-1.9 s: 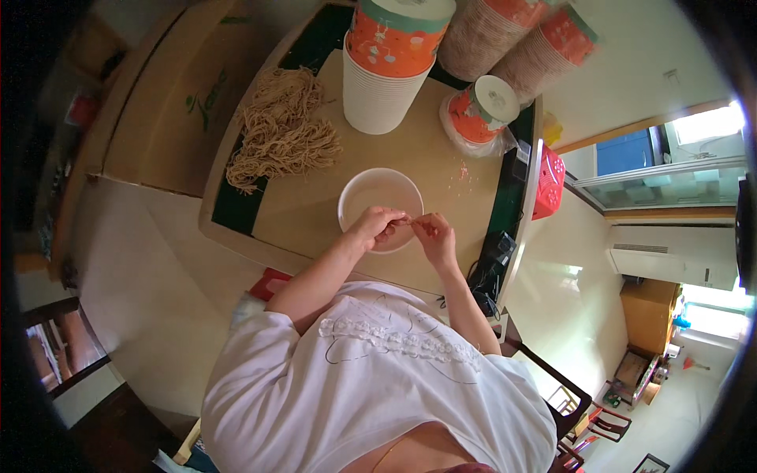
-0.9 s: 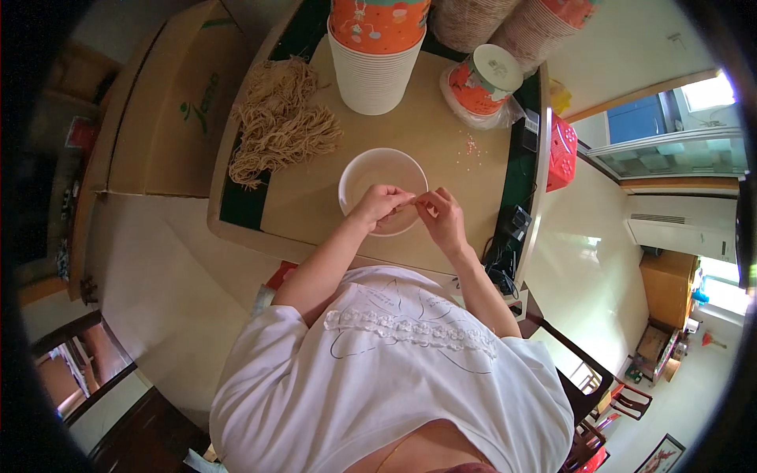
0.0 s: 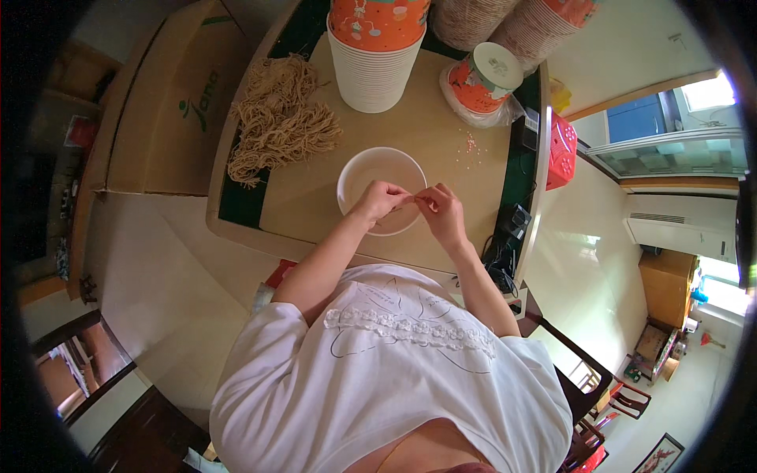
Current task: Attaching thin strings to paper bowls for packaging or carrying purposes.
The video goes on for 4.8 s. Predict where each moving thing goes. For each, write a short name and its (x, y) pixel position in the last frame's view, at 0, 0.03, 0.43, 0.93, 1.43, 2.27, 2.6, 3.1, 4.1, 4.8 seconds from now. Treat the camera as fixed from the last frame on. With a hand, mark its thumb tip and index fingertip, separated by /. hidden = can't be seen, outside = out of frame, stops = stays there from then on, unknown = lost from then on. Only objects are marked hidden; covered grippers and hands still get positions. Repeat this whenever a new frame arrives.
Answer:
left hand: (410, 199)/(410, 201) (410, 198)/(411, 200) (408, 195)/(409, 197) (410, 196)/(410, 198) (409, 198)/(410, 198) (408, 198)/(409, 197) (410, 199)/(410, 197) (411, 197)/(413, 196) (403, 182)/(401, 183) (412, 198)/(414, 197)

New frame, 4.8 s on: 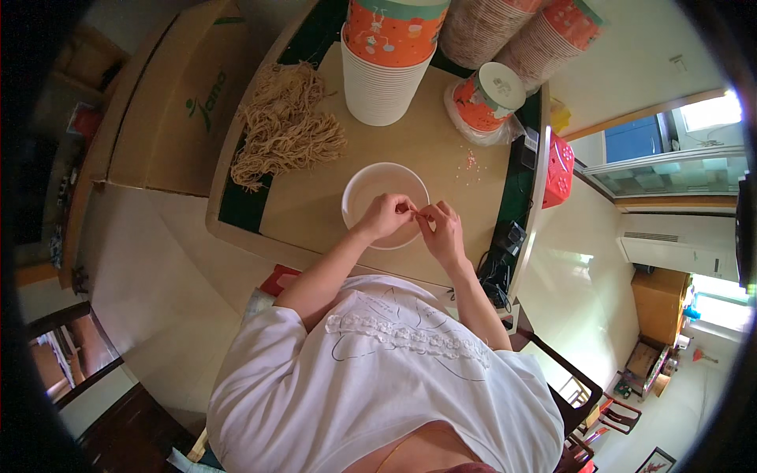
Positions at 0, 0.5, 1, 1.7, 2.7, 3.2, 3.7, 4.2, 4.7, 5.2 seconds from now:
orange paper bowl with white interior: (386, 206) (384, 210) (385, 206) (375, 231) (399, 248) stops
thin tan string: (414, 213) (407, 209) (409, 208) (418, 196) (410, 191) (405, 194) (404, 190) (404, 193) (401, 191) (406, 208)
left hand: (412, 211)/(413, 210) (404, 211)/(405, 203) (405, 210)/(401, 205) (420, 183)/(415, 182) (407, 148)/(407, 156) (399, 145)/(399, 149) (400, 142)/(399, 149) (397, 143)/(395, 149) (391, 140)/(390, 146) (403, 201)/(400, 207)
right hand: (421, 219)/(422, 217) (418, 216)/(421, 214) (418, 215)/(420, 211) (419, 224)/(417, 219) (416, 202)/(414, 205) (413, 213)/(413, 210) (409, 209)/(409, 208) (410, 207)/(413, 204) (411, 211)/(414, 208) (418, 211)/(417, 207)

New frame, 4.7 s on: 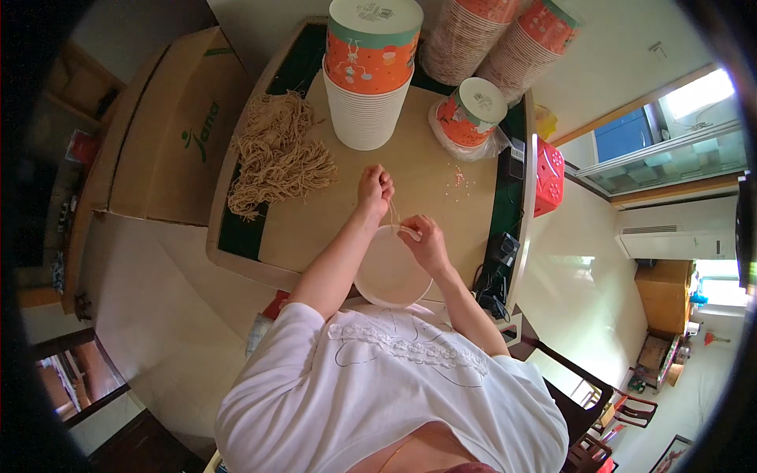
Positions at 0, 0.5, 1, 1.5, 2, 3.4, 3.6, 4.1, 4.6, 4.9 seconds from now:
orange paper bowl with white interior: (393, 266) (392, 269) (386, 268) (388, 268) (392, 261) (382, 251) (403, 220) (398, 206) (391, 213) (393, 215)
thin tan string: (393, 213) (398, 229) (391, 227) (390, 228) (352, 253) (410, 298) (410, 274) (426, 258) (406, 213) (405, 216)
left hand: (381, 164)/(379, 169) (394, 222)/(391, 228) (384, 218)/(382, 217) (382, 213)/(381, 215) (358, 242)/(353, 246) (401, 288)/(399, 275) (400, 251)/(397, 245) (427, 234)/(427, 223) (389, 230)/(392, 218) (386, 228)/(391, 211)
right hand: (403, 231)/(406, 228) (410, 231)/(408, 227) (402, 232)/(403, 229) (399, 233)/(400, 229) (406, 228)/(406, 223) (426, 299)/(424, 290) (418, 311)/(410, 297) (431, 266)/(429, 267) (415, 216)/(413, 218) (413, 220)/(412, 220)

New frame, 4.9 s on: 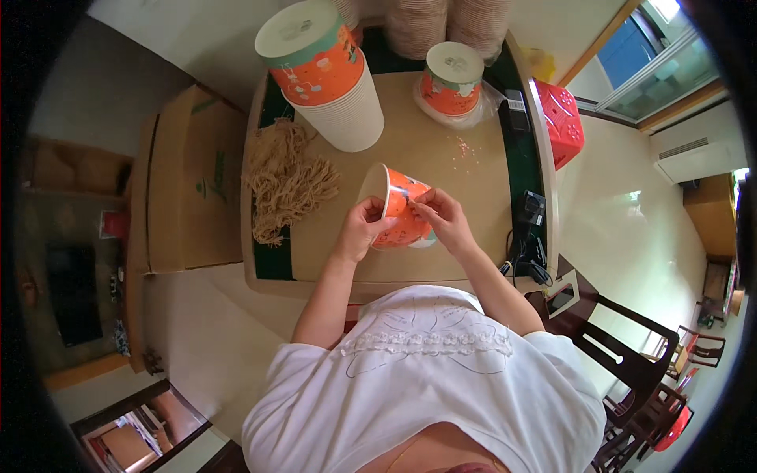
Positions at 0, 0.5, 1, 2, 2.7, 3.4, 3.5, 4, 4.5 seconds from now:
orange paper bowl with white interior: (396, 207) (400, 195) (425, 178) (404, 174) (390, 193) (402, 185) (403, 186) (398, 187) (375, 201)
thin tan string: (408, 205) (406, 208) (433, 187) (435, 187) (427, 205) (434, 197) (435, 195) (432, 168) (413, 197)
left hand: (392, 221)/(393, 203) (398, 215)/(399, 205) (427, 194)/(429, 179) (431, 190)/(430, 182) (422, 210)/(420, 195) (431, 192)/(427, 203) (431, 190)/(429, 199) (422, 171)/(423, 171) (421, 200)/(409, 190)
right hand: (417, 206)/(417, 206) (413, 207)/(415, 209) (444, 192)/(441, 191) (438, 193)/(438, 192) (433, 205)/(434, 205) (437, 201)/(436, 200) (439, 197)/(438, 197) (443, 163)/(444, 164) (421, 192)/(420, 192)

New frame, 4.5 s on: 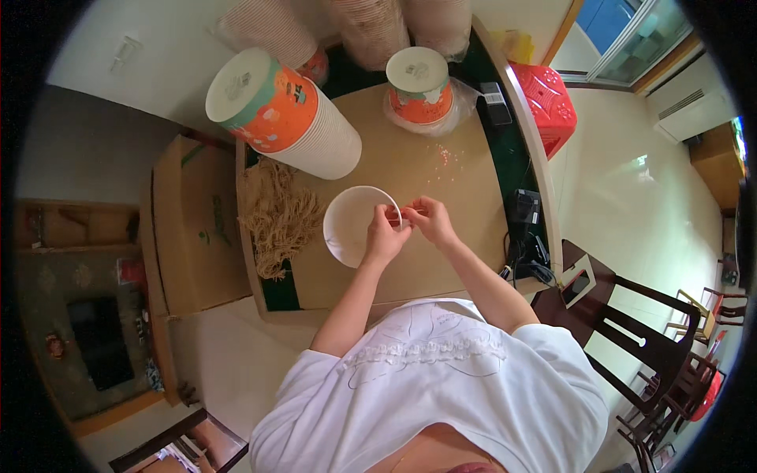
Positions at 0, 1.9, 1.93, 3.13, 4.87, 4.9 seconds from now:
orange paper bowl with white interior: (362, 226) (382, 242) (384, 244) (383, 237) (362, 247) (362, 247)
thin tan string: (400, 215) (424, 236) (424, 236) (411, 230) (394, 233) (394, 233)
left hand: (407, 218)/(393, 210) (408, 227)/(406, 225) (408, 227)/(405, 224) (415, 240)/(409, 242) (389, 226)/(394, 228) (390, 227)/(395, 228)
right hand: (407, 209)/(407, 209) (425, 233)/(424, 227) (426, 234)/(425, 229) (418, 227)/(417, 224) (400, 236)/(396, 232) (400, 237)/(396, 232)

